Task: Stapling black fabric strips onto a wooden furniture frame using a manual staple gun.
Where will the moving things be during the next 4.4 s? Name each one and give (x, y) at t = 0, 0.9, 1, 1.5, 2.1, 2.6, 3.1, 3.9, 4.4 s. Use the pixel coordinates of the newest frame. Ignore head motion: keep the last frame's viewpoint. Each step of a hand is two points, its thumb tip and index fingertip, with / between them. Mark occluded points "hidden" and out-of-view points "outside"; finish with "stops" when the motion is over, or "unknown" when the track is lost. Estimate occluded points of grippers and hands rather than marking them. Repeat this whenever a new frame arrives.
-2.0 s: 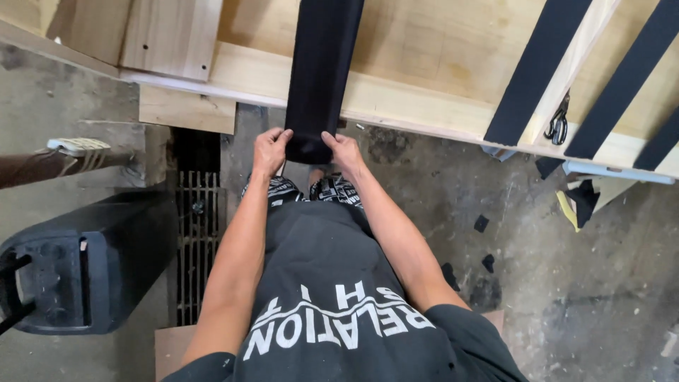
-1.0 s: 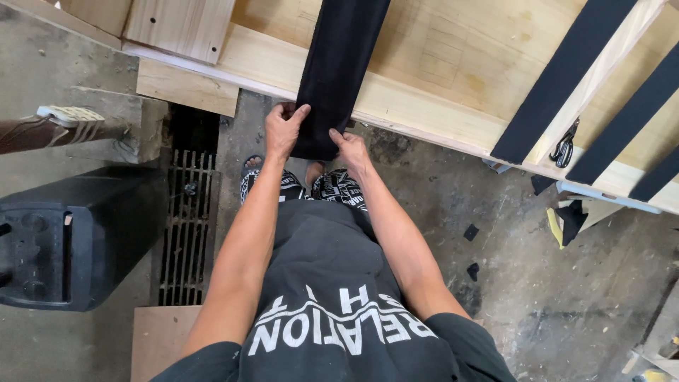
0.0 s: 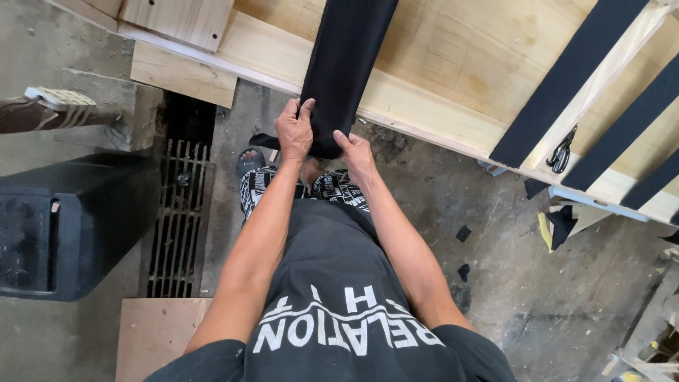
long wide black fabric strip: (339, 70) (339, 72) (340, 72) (340, 62) (339, 49) outside outside (288, 11) (274, 32)
left hand: (311, 99)/(308, 112) (308, 96)/(307, 106) (307, 96)/(308, 106) (304, 94)/(303, 108) (302, 97)/(302, 110) (307, 84)/(305, 96) (287, 5)/(275, 17) (271, 32)/(266, 49) (261, 30)/(260, 50)
right hand: (334, 131)/(330, 136) (335, 123)/(333, 122) (336, 123)/(335, 122) (336, 126)/(336, 128) (363, 144)/(361, 143) outside outside outside outside

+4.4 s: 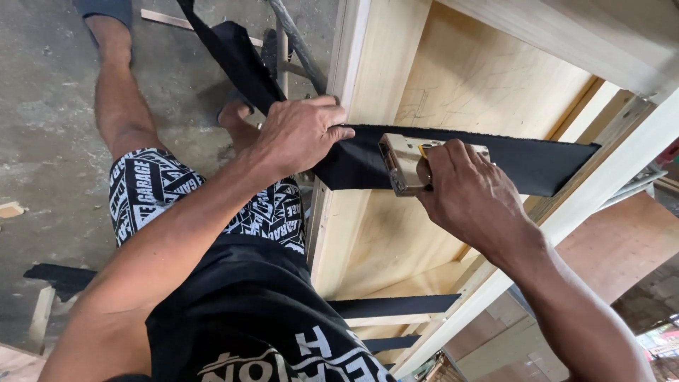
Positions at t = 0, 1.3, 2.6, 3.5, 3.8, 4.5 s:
long wide black fabric strip: (366, 157) (334, 132) (448, 313) (416, 258) (413, 248) (403, 260)
metal and yellow staple gun: (424, 164) (370, 107) outside (421, 326) (420, 307) (388, 341)
left hand: (356, 130)/(327, 139) (330, 99)/(324, 105) (340, 351)/(330, 339) (342, 280)/(349, 282) (336, 275)/(338, 282) (342, 285)/(336, 293)
right hand: (424, 176)/(436, 167) (378, 124)/(390, 111) outside (401, 311)/(415, 313) (394, 284)/(416, 291) (371, 329)/(387, 322)

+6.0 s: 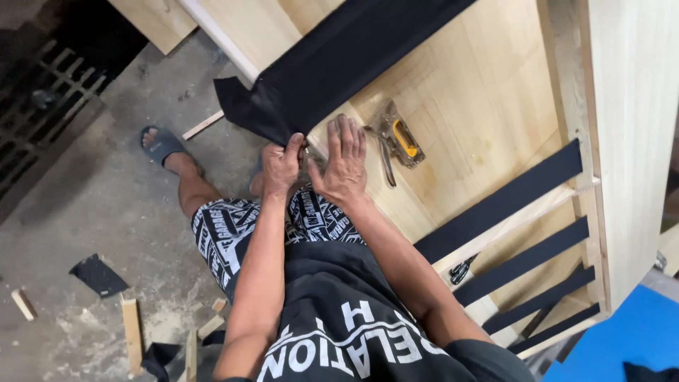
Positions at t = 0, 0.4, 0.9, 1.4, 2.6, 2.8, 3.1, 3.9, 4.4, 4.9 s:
long wide black fabric strip: (337, 62) (337, 62) (322, 82) (304, 114) (307, 102) (310, 97) (311, 90) (308, 85) (301, 95) (301, 101)
metal and yellow staple gun: (395, 143) (393, 129) (386, 157) (304, 151) (312, 187) (302, 236) (301, 241) (345, 157) (336, 164) (337, 166)
left hand: (298, 134)/(304, 151) (291, 136)/(297, 155) (295, 139)/(297, 155) (293, 162)/(283, 171) (289, 150)/(279, 162) (295, 147)/(290, 165) (292, 162)/(282, 179) (285, 112)/(255, 120) (268, 126)/(264, 135) (262, 128)/(256, 133)
right hand: (307, 159)/(330, 123) (380, 149)/(402, 132) (377, 184)/(376, 180) (294, 164)/(294, 184) (296, 196)/(295, 225) (291, 247)/(287, 272) (285, 252)/(283, 270) (330, 159)/(327, 173) (322, 168)/(320, 178) (320, 170)/(312, 182)

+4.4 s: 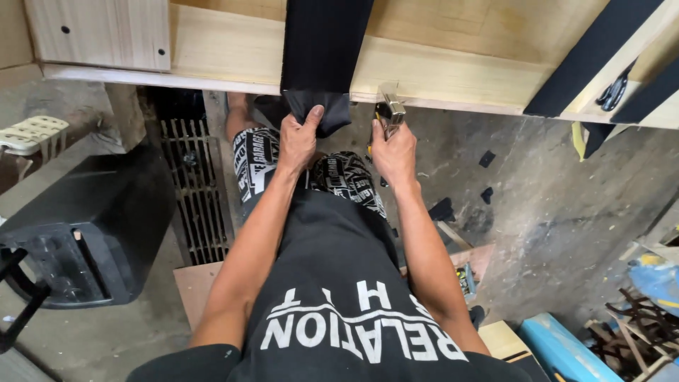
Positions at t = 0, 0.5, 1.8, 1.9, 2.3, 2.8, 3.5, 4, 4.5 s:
long wide black fabric strip: (323, 58) (326, 59) (327, 59) (325, 58) (321, 55) (323, 59) (324, 65) (327, 76) (332, 89)
metal and yellow staple gun: (387, 115) (388, 120) (340, 137) (352, 141) (354, 153) (361, 118) (310, 105) (310, 112) (301, 112)
left hand: (316, 109)/(318, 115) (314, 111)/(313, 115) (317, 111)/(306, 110) (317, 106)/(304, 118) (303, 101)/(300, 115) (300, 102)/(289, 123) (299, 114)/(286, 134) (299, 116)/(292, 133) (291, 143)/(298, 139)
right hand: (379, 123)/(382, 130) (377, 128)/(377, 140) (327, 147)/(341, 171) (340, 154)/(351, 181) (345, 167)/(363, 185) (355, 123)/(356, 141) (299, 118)/(307, 130) (295, 121)/(302, 137) (293, 124)/(299, 138)

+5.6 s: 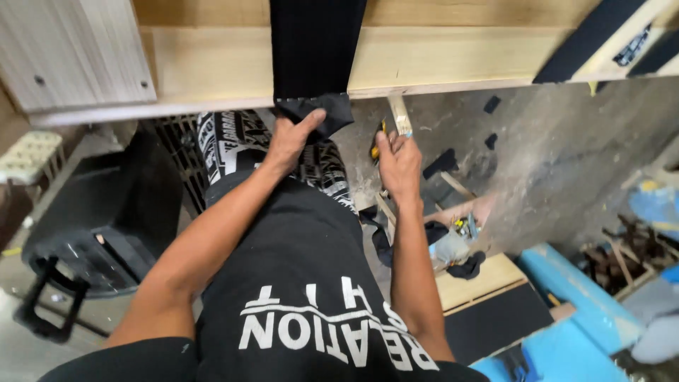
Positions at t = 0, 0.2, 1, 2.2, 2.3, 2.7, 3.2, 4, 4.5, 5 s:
long wide black fabric strip: (314, 62) (317, 67) (314, 63) (312, 55) (316, 54) (313, 54) (312, 48) (325, 51) stops
metal and yellow staple gun: (395, 122) (398, 110) (394, 119) (343, 134) (340, 130) (331, 122) (344, 153) (383, 192) (396, 205) (466, 180)
left hand: (319, 110)/(306, 99) (334, 96)/(323, 99) (327, 104)/(314, 94) (326, 114)/(322, 112) (327, 114)/(323, 109) (321, 118)/(319, 122) (327, 107)/(320, 106) (344, 197)/(341, 191) outside/(587, 372) (618, 266)/(576, 256)
right hand: (382, 135)/(394, 154) (389, 121)/(394, 131) (384, 130)/(391, 155) (335, 147)/(348, 156) (332, 142)/(344, 154) (319, 133)/(330, 143) (335, 163)/(348, 169) (362, 238)/(354, 241) (394, 206)/(392, 205) (460, 180)/(449, 187)

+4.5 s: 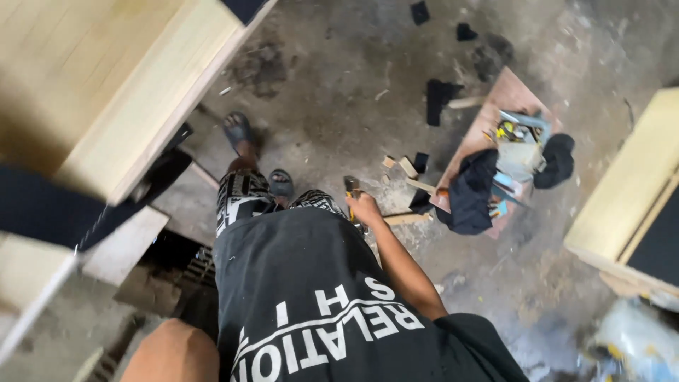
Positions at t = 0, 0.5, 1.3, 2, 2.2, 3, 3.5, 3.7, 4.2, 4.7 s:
long wide black fabric strip: (58, 210) (58, 210) (58, 210) (58, 210) (58, 210) (58, 210) (58, 210) (54, 196) (14, 266) (8, 276)
metal and yellow staple gun: (352, 193) (362, 118) outside outside stops
black-handled scissors: outside outside outside outside outside outside outside outside (189, 162) (157, 167)
left hand: (257, 313)/(261, 302) (176, 150)/(156, 181) outside outside/(290, 4) (290, 36)/(290, 44) (186, 189)/(201, 188) (88, 244)/(94, 241) (141, 208)/(143, 210) (90, 256)/(94, 253) (48, 250)/(56, 263)
right hand: (342, 198)/(352, 196) (346, 128)/(353, 141) outside outside outside outside outside (295, 57)/(291, 41) (242, 160)/(218, 145) (209, 156)/(186, 137)

